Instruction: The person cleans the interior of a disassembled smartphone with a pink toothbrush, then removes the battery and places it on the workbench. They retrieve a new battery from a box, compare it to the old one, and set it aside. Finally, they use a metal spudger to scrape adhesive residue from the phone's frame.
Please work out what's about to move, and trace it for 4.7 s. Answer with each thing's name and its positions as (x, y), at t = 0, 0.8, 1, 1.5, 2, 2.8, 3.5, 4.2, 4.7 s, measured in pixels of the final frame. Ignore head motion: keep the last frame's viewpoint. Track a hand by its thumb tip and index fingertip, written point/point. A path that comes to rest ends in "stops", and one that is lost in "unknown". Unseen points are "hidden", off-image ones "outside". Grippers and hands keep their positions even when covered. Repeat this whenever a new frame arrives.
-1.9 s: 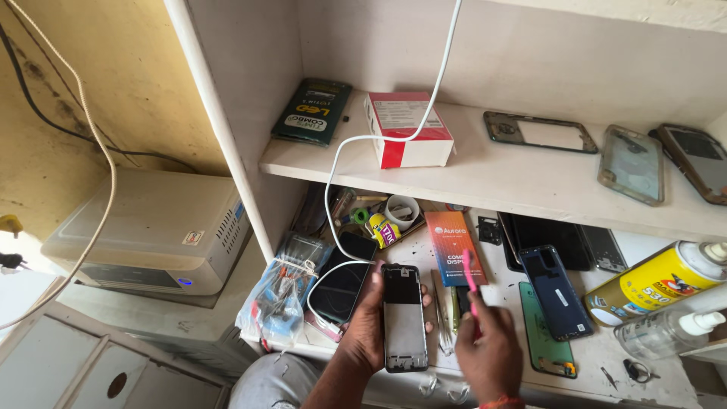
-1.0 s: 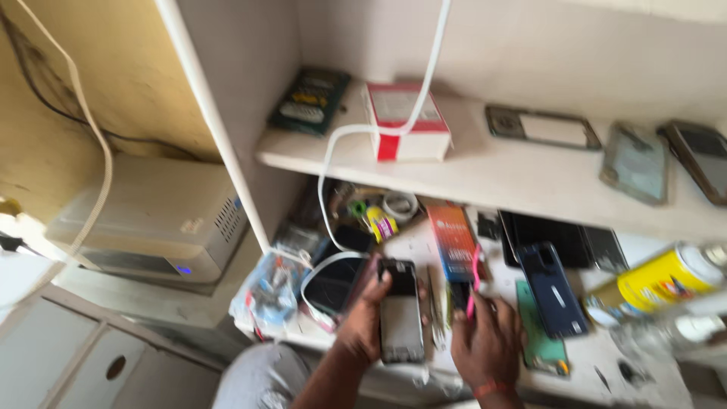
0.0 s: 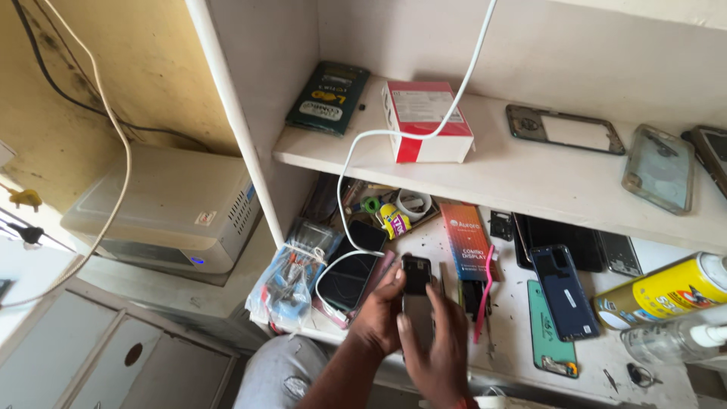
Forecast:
phone chassis with silver plate: (418, 302) (429, 301) (434, 296) (416, 285) (418, 256) (432, 294) stops
green LED combo sleeve: (328, 98) (328, 98) (328, 98) (328, 98) (328, 98) (336, 82) (337, 51) (283, 279) (410, 306)
left hand: (401, 271)/(417, 258) (402, 256)/(415, 265) (413, 270)/(421, 275) (398, 262)/(410, 270) (421, 261)/(426, 254) (361, 129)/(342, 110) (317, 105)/(320, 93) (273, 292)/(270, 262) (416, 319)/(412, 302)
right hand: (403, 321)/(432, 286) (436, 281)/(430, 280) (439, 276)/(435, 274) (408, 277)/(425, 256) (420, 267)/(427, 256) (439, 279)/(446, 263) (444, 283)/(436, 271) (458, 292)/(431, 291) (454, 318)/(438, 307)

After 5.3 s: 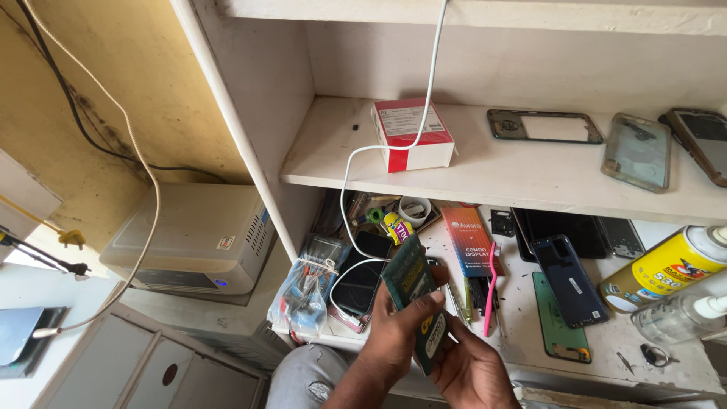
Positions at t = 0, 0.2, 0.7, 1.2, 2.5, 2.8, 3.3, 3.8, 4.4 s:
green LED combo sleeve: (416, 301) (396, 290) (370, 291) (341, 277) (420, 277) stops
opened black phone with flex cables: hidden (436, 356) (440, 344) (459, 333) (437, 333) (431, 312) (446, 335) (438, 351) (440, 348)
black Dixx battery: hidden hidden hidden hidden (422, 327) (415, 314) (439, 345) (436, 356) (438, 356)
left hand: (436, 297)/(431, 265) (406, 282)/(413, 252) (349, 270)/(364, 242) (305, 258)/(322, 255) (395, 307)/(428, 316) (382, 307)/(416, 307) (370, 307)/(439, 321) (441, 371)/(453, 331) (452, 385)/(453, 330)
right hand: (460, 318)/(439, 310) (459, 329)/(440, 318) (458, 336)/(445, 324) (487, 332)/(468, 320) (459, 362)/(442, 331) (509, 321)/(500, 292) (498, 298)/(485, 288) (475, 328)/(477, 311) (463, 343)/(461, 321)

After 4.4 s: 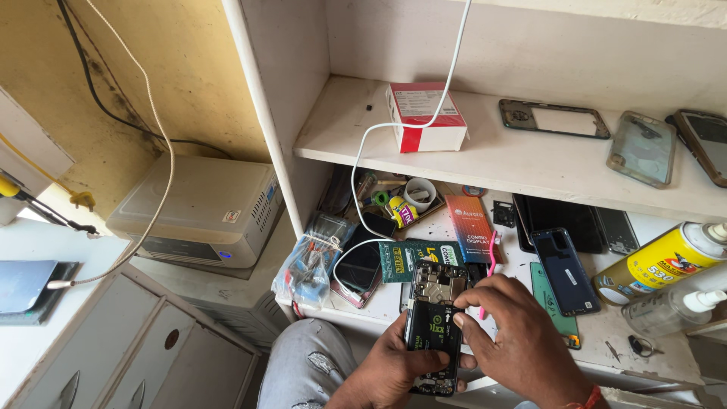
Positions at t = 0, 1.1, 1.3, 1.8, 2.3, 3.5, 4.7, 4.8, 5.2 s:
opened black phone with flex cables: (436, 327) (437, 334) (435, 333) (436, 335) (441, 339) (444, 346) (431, 336) stops
black Dixx battery: (434, 335) (436, 340) (433, 338) (435, 341) (440, 345) (442, 354) (432, 343) stops
left hand: (446, 361)/(450, 312) (451, 366)/(454, 319) (448, 361)/(447, 319) (452, 368)/(448, 320) (454, 378)/(454, 328) (456, 387)/(460, 334) (425, 336)/(444, 316) (421, 330)/(445, 315) (431, 341)/(443, 312)
right hand: (459, 323)/(459, 302) (461, 325)/(465, 309) (453, 325)/(457, 307) (451, 329)/(450, 308) (457, 332)/(462, 316) (440, 336)/(447, 318) (471, 332)/(462, 312) (467, 335)/(462, 313) (457, 333)/(455, 306)

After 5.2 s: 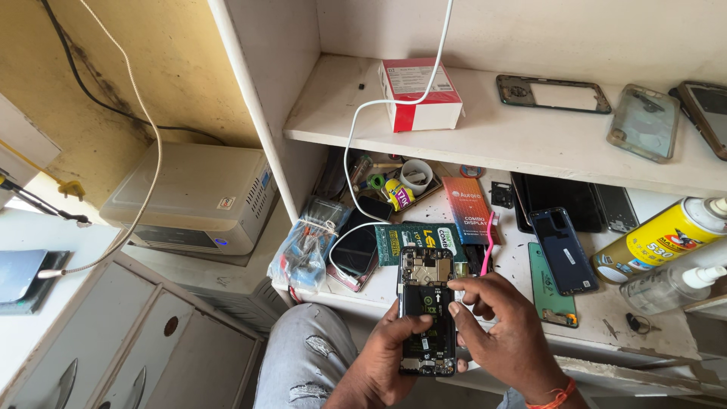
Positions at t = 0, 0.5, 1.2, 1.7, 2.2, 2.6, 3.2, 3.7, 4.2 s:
left hand: (428, 318)/(440, 291) (435, 327)/(444, 296) (441, 334)/(445, 298) (438, 348)/(448, 294) (422, 341)/(450, 297) (391, 286)/(445, 287) (413, 299)/(453, 303) (395, 289)/(454, 294) (390, 289)/(452, 291)
right hand: (454, 311)/(452, 285) (459, 302)/(457, 284) (457, 309)/(452, 287) (460, 302)/(457, 283) (456, 291)/(461, 259) (455, 319)/(461, 278) (443, 353)/(450, 302) (438, 395)/(453, 339) (438, 385)/(454, 346)

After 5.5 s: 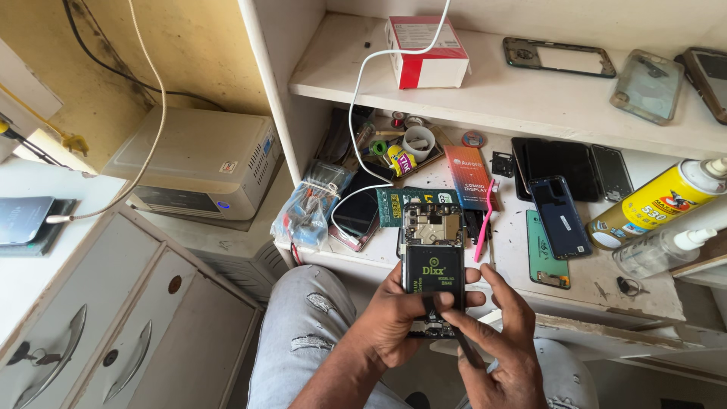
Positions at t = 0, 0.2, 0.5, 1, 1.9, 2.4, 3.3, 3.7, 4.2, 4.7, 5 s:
opened black phone with flex cables: (433, 272) (431, 271) (440, 281) (442, 284) (432, 281) (431, 278) (420, 274) stops
black Dixx battery: (434, 277) (432, 278) (440, 288) (440, 293) (471, 272) (548, 285) (522, 315) (485, 297) (495, 315) (501, 318) (501, 318)
left hand: (447, 297)/(451, 252) (448, 305)/(449, 255) (457, 326)/(462, 268) (458, 332)/(465, 276) (444, 324)/(458, 265) (382, 248)/(452, 251) (370, 244)/(441, 248) stops
right hand: (470, 355)/(447, 315) (483, 352)/(459, 313) (478, 281)/(480, 253) (468, 279)/(475, 265) (514, 267)/(507, 247) (556, 269)/(541, 249) (574, 280)/(477, 268) (498, 292)/(495, 264) (506, 296)/(506, 272) (511, 295)/(510, 284) (511, 294)/(509, 284)

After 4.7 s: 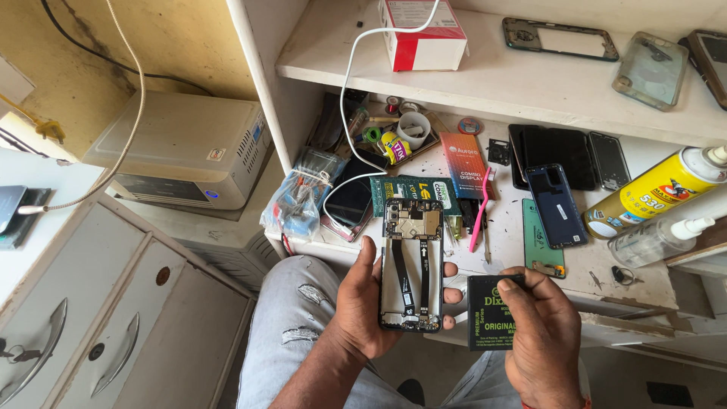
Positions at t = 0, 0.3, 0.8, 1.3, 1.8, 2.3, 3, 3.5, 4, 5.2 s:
opened black phone with flex cables: (411, 266) (412, 265) (411, 263) (409, 262) (408, 261) (408, 262) (404, 261) (402, 261) (391, 257) (365, 241)
black Dixx battery: (496, 311) (496, 312) (492, 299) (485, 289) (484, 291) (480, 292) (579, 289) (586, 275) (581, 270) (581, 270)
left hand: (360, 237)/(432, 238) (361, 236)/(432, 238) (361, 234)/(432, 236) (358, 233)/(431, 234) (356, 233)/(428, 233) (356, 234)/(428, 234) (353, 234)/(424, 234) (352, 234)/(421, 235) (374, 243)/(405, 236) (355, 232)/(377, 224)
right hand: (507, 288)/(506, 277) (507, 286)/(505, 276) (511, 279)/(504, 269) (509, 288)/(506, 266) (513, 289)/(506, 266) (505, 291)/(496, 267) (575, 290)/(577, 286) (583, 283)/(576, 279) (544, 263)/(536, 264) (443, 212)/(442, 205)

